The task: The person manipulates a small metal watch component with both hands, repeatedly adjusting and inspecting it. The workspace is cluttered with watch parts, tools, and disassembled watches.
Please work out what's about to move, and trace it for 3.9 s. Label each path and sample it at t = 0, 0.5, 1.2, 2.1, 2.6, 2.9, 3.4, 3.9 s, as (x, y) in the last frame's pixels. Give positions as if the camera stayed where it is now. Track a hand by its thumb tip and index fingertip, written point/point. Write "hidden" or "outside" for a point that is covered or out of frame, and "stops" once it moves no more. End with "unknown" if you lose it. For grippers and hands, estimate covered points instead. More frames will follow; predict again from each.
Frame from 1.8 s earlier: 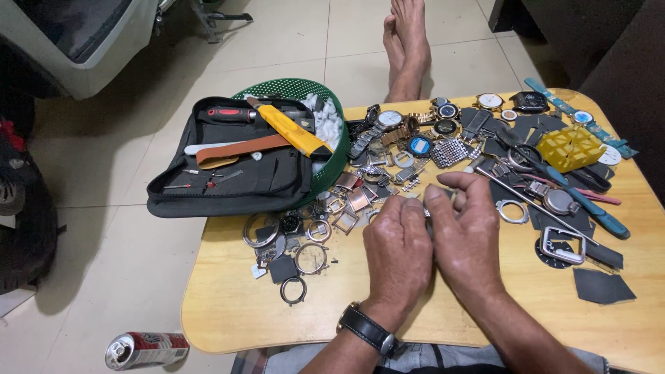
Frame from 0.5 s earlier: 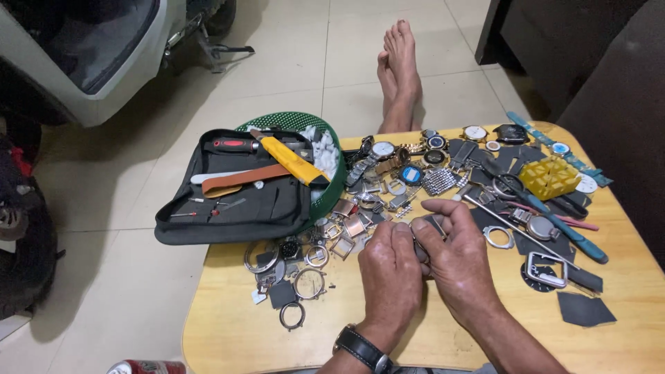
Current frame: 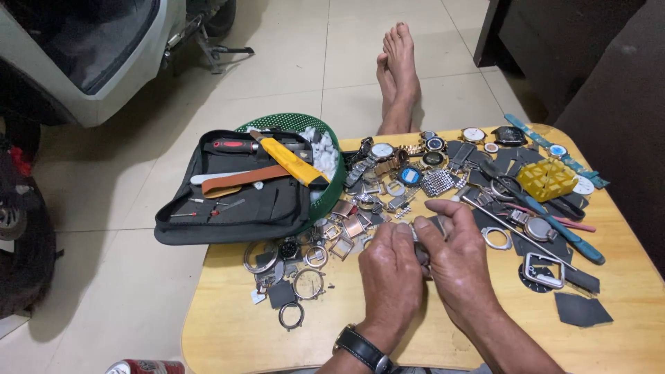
left hand: (404, 227)/(415, 251) (404, 226)/(415, 244) (396, 224)/(408, 244) (393, 221)/(405, 240) (400, 223)/(412, 241) (400, 223)/(411, 247) (404, 228)/(412, 246) (393, 221)/(412, 229)
right hand: (418, 226)/(425, 204) (419, 227)/(423, 215) (415, 236)/(419, 217) (413, 233)/(418, 218) (422, 220)/(427, 210) (420, 220)/(429, 209) (419, 227)/(421, 218) (420, 220)/(437, 202)

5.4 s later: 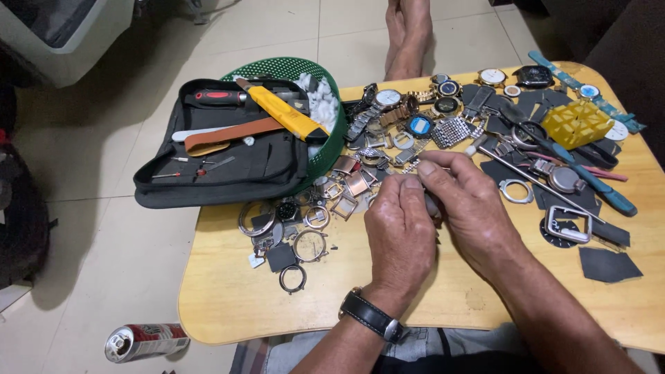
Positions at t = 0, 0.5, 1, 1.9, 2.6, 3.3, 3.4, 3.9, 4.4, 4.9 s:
silver metal link watch band: (429, 197) (431, 188) (427, 192) (431, 191) (428, 191) (422, 195) (428, 190) (424, 196) (421, 185) (424, 190)
right hand: (425, 164)/(421, 156) (437, 165)/(451, 155) (431, 165)/(446, 150) (435, 154)/(444, 152) (428, 163)/(446, 152) (423, 166)/(442, 151) (434, 159)/(447, 151) (425, 165)/(442, 159) (429, 162)/(444, 146) (429, 165)/(444, 140)

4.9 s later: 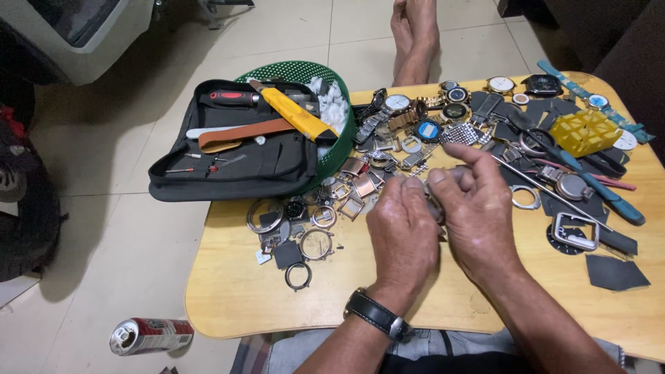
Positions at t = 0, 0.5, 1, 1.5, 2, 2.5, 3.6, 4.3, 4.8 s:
small dark sandpaper piece: (452, 176) (451, 176) (450, 176) (449, 176) (447, 177) (431, 192) (450, 173) (447, 179) (452, 169)
right hand: (435, 168)/(449, 144) (440, 166)/(450, 161) (438, 164)/(453, 153) (437, 168)/(452, 154) (430, 168)/(449, 153) (430, 174)/(442, 166) (439, 165)/(450, 153) (430, 173)/(445, 158) (440, 163)/(449, 155)

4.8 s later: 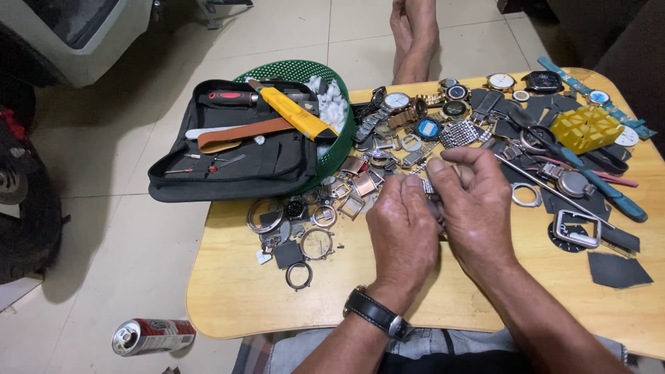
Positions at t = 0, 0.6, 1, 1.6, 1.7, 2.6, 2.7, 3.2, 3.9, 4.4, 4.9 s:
small dark sandpaper piece: (450, 168) (447, 175) (447, 181) hidden hidden hidden (432, 178) (439, 179) (448, 179) (445, 183) (452, 175)
right hand: (438, 163)/(447, 154) (429, 171)/(436, 157) (429, 173)/(439, 157) (431, 173)/(444, 166) (434, 166)/(446, 158) (430, 174)/(449, 157) (438, 164)/(454, 153) (423, 174)/(438, 158) (437, 171)/(448, 159) (430, 178)/(446, 159) (436, 166)/(452, 154)

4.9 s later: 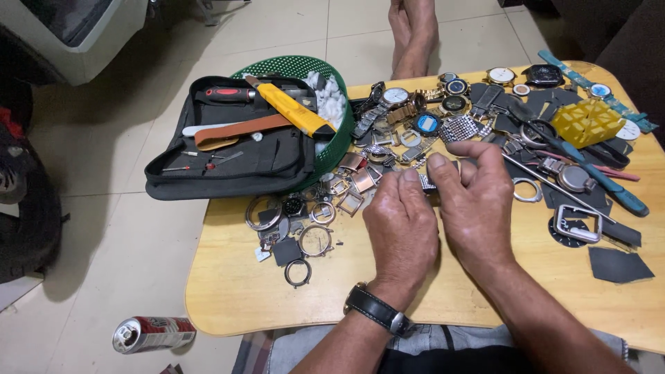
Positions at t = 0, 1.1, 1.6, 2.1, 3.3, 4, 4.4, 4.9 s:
small dark sandpaper piece: (451, 166) (436, 172) (431, 187) hidden hidden (444, 168) stops
right hand: (435, 158)/(452, 145) (437, 155)/(450, 150) (430, 168)/(441, 161) (427, 154)/(439, 143) (420, 150)/(429, 145) (428, 159)/(444, 149) (430, 162)/(447, 146) (426, 161)/(442, 148)

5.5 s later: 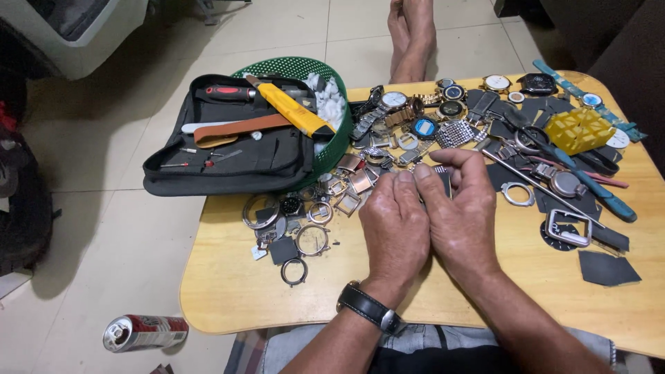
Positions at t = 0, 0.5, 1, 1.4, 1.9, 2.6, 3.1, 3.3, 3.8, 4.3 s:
silver metal link watch band: (428, 179) (425, 191) (427, 188) (426, 186) (428, 193) (436, 187) (424, 183) (429, 187) (429, 188) (421, 183)
small dark sandpaper piece: (443, 182) (425, 180) (430, 179) (432, 175) (429, 186) (435, 172) (428, 187) (429, 179) (428, 177) (426, 192)
right hand: (418, 169)/(435, 154) (424, 160)/(430, 158) (434, 168)/(450, 152) (441, 164)/(452, 154) (429, 172)/(447, 155) (443, 162)/(451, 154) (426, 172)/(443, 157) (431, 165)/(443, 154) (432, 166)/(448, 158) (424, 175)/(433, 148)

